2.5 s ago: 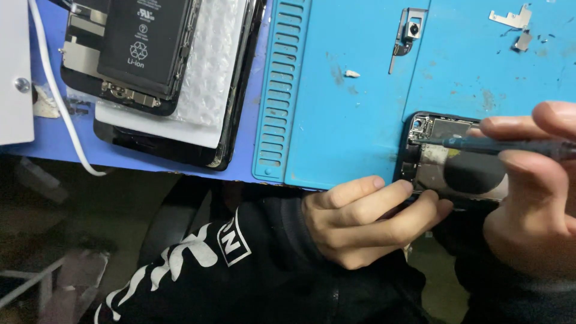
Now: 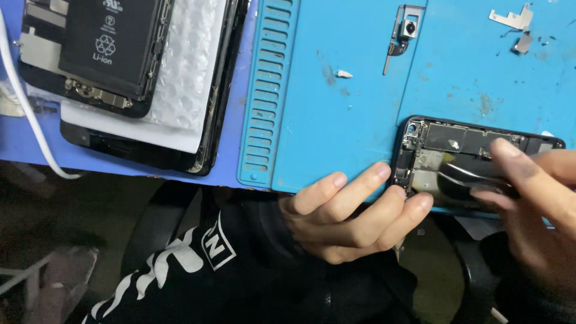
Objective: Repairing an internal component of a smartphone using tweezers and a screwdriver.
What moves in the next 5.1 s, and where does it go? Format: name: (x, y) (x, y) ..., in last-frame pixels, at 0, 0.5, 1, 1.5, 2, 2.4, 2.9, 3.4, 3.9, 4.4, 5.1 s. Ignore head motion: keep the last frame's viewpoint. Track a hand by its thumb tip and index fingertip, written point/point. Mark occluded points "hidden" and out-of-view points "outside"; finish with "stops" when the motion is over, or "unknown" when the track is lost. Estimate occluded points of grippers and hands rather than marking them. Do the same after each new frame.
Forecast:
curved metal tweezers: (486, 180) (465, 169) (444, 161) (442, 162) (449, 162) (509, 137) (549, 113) (525, 97) (511, 99) (513, 98) (522, 98)
left hand: (395, 208)/(424, 199) (384, 207)/(415, 205) (385, 205)/(412, 200) (386, 203)/(412, 198) (386, 207)/(416, 199) (397, 210)/(423, 207) (399, 206)/(434, 200) (409, 205)/(436, 200) stops
right hand: (491, 182)/(507, 141) (490, 188)/(492, 164) (462, 173)/(464, 158) (458, 174)/(462, 160) (465, 177)/(469, 159) (532, 160)/(529, 146) (569, 133)/(565, 120) (546, 120)/(544, 103) (532, 121)/(531, 101) (531, 118)/(529, 99) (545, 120)/(540, 103)

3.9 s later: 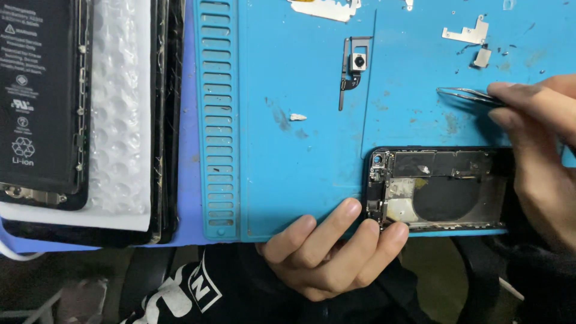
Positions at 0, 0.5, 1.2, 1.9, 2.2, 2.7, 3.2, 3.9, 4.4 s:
curved metal tweezers: (481, 97) (482, 96) (492, 93) (501, 77) (519, 86) (498, 102) (483, 106) (495, 83) (498, 79)
right hand: (504, 118)/(500, 99) (502, 115)/(498, 97) (518, 115)/(510, 98) (524, 103)/(518, 85) (545, 111)/(540, 95) (522, 121)/(518, 110) (513, 124)/(505, 104) (522, 109)/(517, 94) (525, 111)/(516, 92)

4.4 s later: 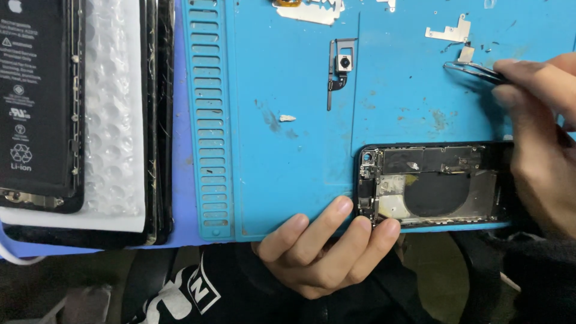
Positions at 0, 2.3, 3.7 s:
curved metal tweezers: (484, 73) hidden outside
left hand: (376, 228)/(397, 225) (390, 255)/(417, 254) outside

